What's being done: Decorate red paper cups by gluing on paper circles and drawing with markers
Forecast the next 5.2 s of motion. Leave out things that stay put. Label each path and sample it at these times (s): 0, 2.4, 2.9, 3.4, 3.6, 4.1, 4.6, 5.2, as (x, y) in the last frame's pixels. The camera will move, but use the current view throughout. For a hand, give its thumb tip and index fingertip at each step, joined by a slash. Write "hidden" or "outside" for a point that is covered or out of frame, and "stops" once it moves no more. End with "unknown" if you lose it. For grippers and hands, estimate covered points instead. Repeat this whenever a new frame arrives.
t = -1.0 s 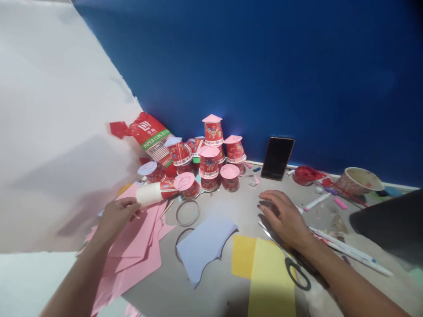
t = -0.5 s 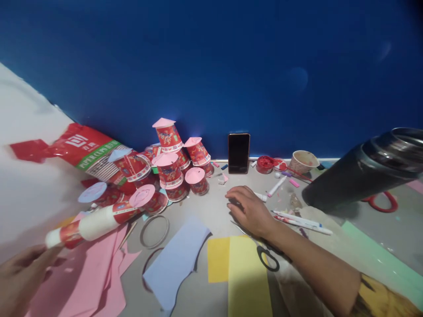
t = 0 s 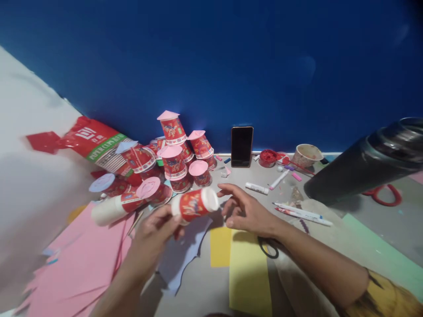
red paper cup with white rim: (194, 205) hidden hidden (214, 191) (221, 191) (226, 200) (224, 200) (224, 204)
white marker with red tip: (303, 216) (303, 216) (303, 216) (303, 216) (300, 213) (299, 211) (310, 198) (294, 141)

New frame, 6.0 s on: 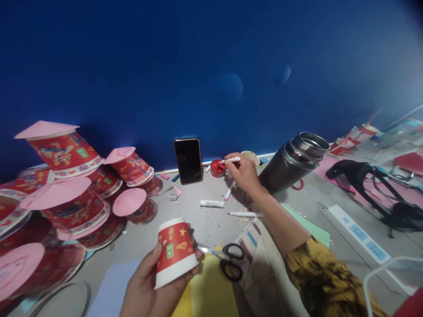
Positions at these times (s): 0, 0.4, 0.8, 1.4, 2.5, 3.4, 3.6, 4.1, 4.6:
red paper cup with white rim: (176, 253) (176, 252) (175, 252) (175, 252) (165, 243) (161, 248) (166, 240) (164, 250) (166, 247)
white marker with red tip: (231, 160) (232, 161) (231, 163) (230, 166) (217, 239) (220, 221) (219, 222) (216, 223) (216, 233)
left hand: (171, 246)/(178, 224) (174, 246)/(180, 224) (173, 246)/(180, 222) (173, 245)/(180, 222) (150, 236)/(170, 224) (147, 237)/(170, 221) (152, 237)/(172, 218) (152, 235)/(177, 222) (153, 232)/(176, 225)
right hand: (225, 161)/(224, 161) (227, 160)/(227, 162) (227, 163)/(225, 163) (226, 164)/(225, 165) (205, 242)/(207, 240) (211, 223)/(212, 221) (209, 225)/(210, 224) (209, 226)/(209, 227) (208, 235)/(208, 237)

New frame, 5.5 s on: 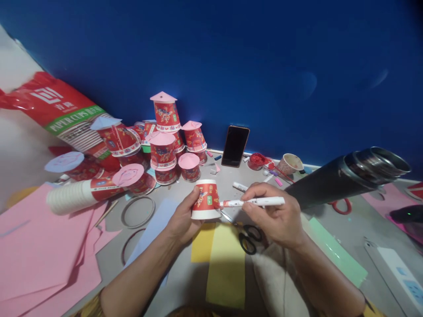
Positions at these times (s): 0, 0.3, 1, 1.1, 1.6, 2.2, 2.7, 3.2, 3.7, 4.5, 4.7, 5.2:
white marker with red tip: (251, 203) (253, 200) (248, 207) (248, 207) (258, 198) (249, 208) (245, 211) (242, 215) (242, 218) (242, 219) (242, 216) (246, 210)
right hand: (245, 202)/(243, 204) (246, 199)/(245, 202) (242, 206)/(240, 211) (242, 206)/(240, 211) (251, 197)/(250, 198) (243, 206)/(242, 210) (237, 210)/(236, 214) (235, 214)/(235, 219) (235, 217)/(235, 222) (235, 218)/(234, 223) (235, 215)/(233, 220) (239, 209)/(238, 214)

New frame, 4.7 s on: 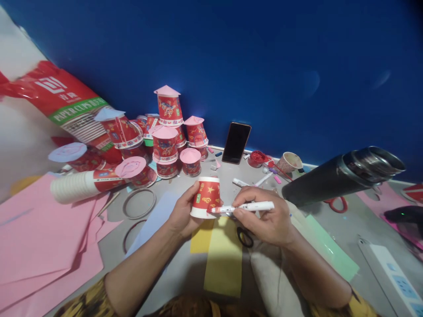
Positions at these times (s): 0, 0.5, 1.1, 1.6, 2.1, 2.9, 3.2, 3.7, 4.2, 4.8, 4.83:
white marker with red tip: (242, 208) (246, 202) (251, 202) (251, 201) (251, 201) (251, 203) (251, 206) (251, 205) stops
right hand: (235, 206)/(233, 211) (239, 201)/(238, 205) (245, 198)/(243, 205) (245, 197)/(244, 205) (246, 198)/(245, 205) (244, 200)/(244, 208) stops

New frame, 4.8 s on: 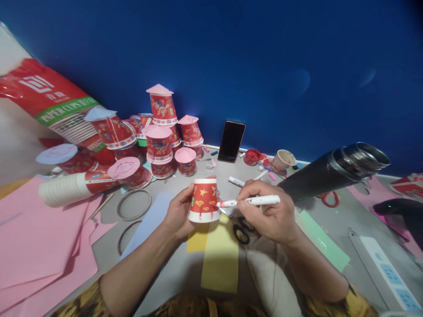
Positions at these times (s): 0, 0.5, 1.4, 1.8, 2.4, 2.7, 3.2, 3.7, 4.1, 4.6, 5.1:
white marker with red tip: (248, 202) (244, 202) (244, 204) (239, 208) (237, 211) (243, 202) (247, 199) (247, 200) (247, 199) (244, 205) (245, 205)
right hand: (239, 199)/(239, 207) (238, 199)/(237, 207) (235, 202)/(235, 210) (232, 204)/(233, 213) (230, 208)/(230, 217) (236, 200)/(235, 208) (240, 195)/(239, 204) (240, 196)/(239, 205) (240, 196)/(240, 206) (237, 202)/(239, 210) (236, 205)/(238, 212)

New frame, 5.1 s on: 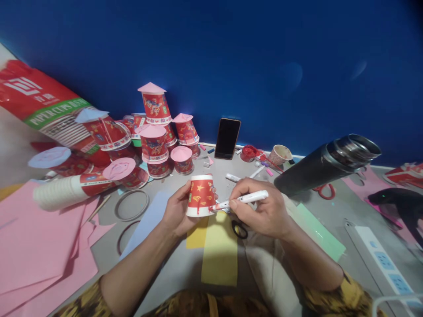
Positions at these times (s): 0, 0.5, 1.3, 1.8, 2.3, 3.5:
white marker with red tip: (240, 201) (239, 204) (250, 184) (256, 200) (257, 204) (254, 208)
left hand: (193, 182)/(210, 180) (194, 182)/(212, 182) (193, 178)/(213, 181) (202, 181)/(216, 180) (200, 182)/(215, 181) (196, 179)/(211, 180)
right hand: (231, 201)/(233, 208) (230, 202)/(232, 209) (250, 179)/(248, 181) (263, 194)/(260, 195) (260, 201)/(261, 203) (259, 207)/(254, 205)

